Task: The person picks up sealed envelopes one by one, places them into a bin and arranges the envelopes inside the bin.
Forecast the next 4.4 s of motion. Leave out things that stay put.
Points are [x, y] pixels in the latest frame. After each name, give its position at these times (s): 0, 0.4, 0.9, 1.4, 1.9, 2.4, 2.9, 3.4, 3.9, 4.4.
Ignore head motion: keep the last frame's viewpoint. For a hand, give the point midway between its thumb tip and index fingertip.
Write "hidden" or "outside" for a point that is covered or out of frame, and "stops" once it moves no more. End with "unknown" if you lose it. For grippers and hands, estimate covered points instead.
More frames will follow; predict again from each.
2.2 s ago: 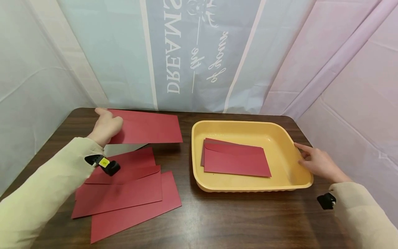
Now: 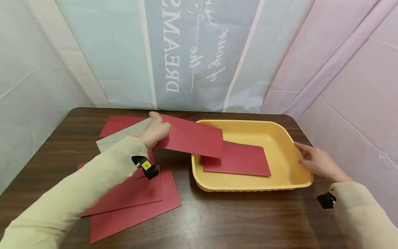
red envelope: [190, 136] [204, 140] [216, 142] [230, 144] [234, 146] [237, 148] [237, 152] [236, 155] stops
left hand: [159, 118] [175, 120] [191, 121] [205, 122] [212, 124] [218, 129] [217, 133] [218, 141] [216, 146] [216, 149]

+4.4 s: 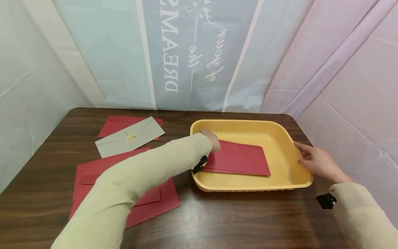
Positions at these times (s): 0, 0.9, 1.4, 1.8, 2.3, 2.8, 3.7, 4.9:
left hand: [215, 149] [204, 126] [178, 124] [162, 130] [143, 134] [132, 141] [123, 142] [129, 140]

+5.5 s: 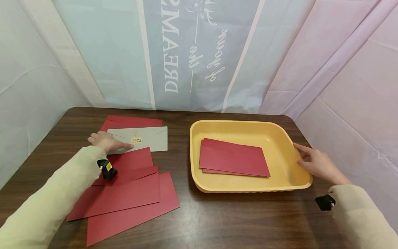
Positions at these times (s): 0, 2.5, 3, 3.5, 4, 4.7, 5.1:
gray envelope with gold seal: [137, 139] [144, 125] [149, 122] [163, 125] [181, 131] [204, 137] [215, 141]
left hand: [116, 142] [111, 130] [112, 126] [132, 128] [149, 127] [174, 131] [188, 135]

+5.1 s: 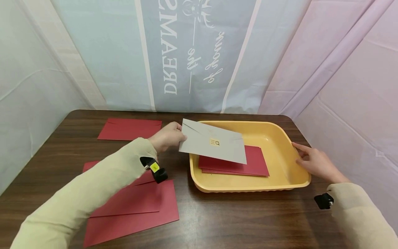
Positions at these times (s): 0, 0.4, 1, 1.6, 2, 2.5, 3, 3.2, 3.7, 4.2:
gray envelope with gold seal: [213, 141] [223, 145] [232, 150] [232, 155] [232, 157] stops
left hand: [187, 136] [199, 140] [207, 146] [207, 140] [210, 146] [210, 149] [210, 147] [208, 141] [185, 128] [159, 131]

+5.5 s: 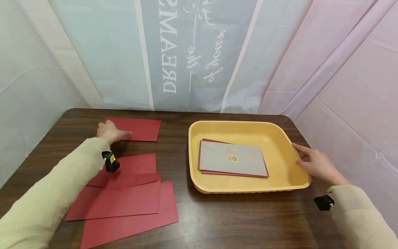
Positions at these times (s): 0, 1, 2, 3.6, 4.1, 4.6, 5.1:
red envelope: [129, 129] [130, 129] [131, 133] hidden hidden hidden [189, 136]
left hand: [120, 129] [109, 130] [107, 133] unknown

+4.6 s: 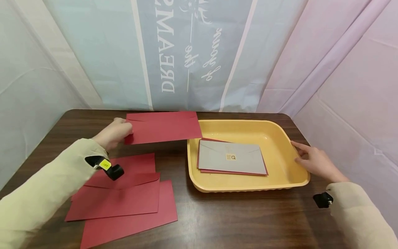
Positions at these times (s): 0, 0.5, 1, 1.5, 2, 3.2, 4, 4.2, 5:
red envelope: hidden [186, 134] [208, 142] [226, 148] [232, 150] [233, 154] stops

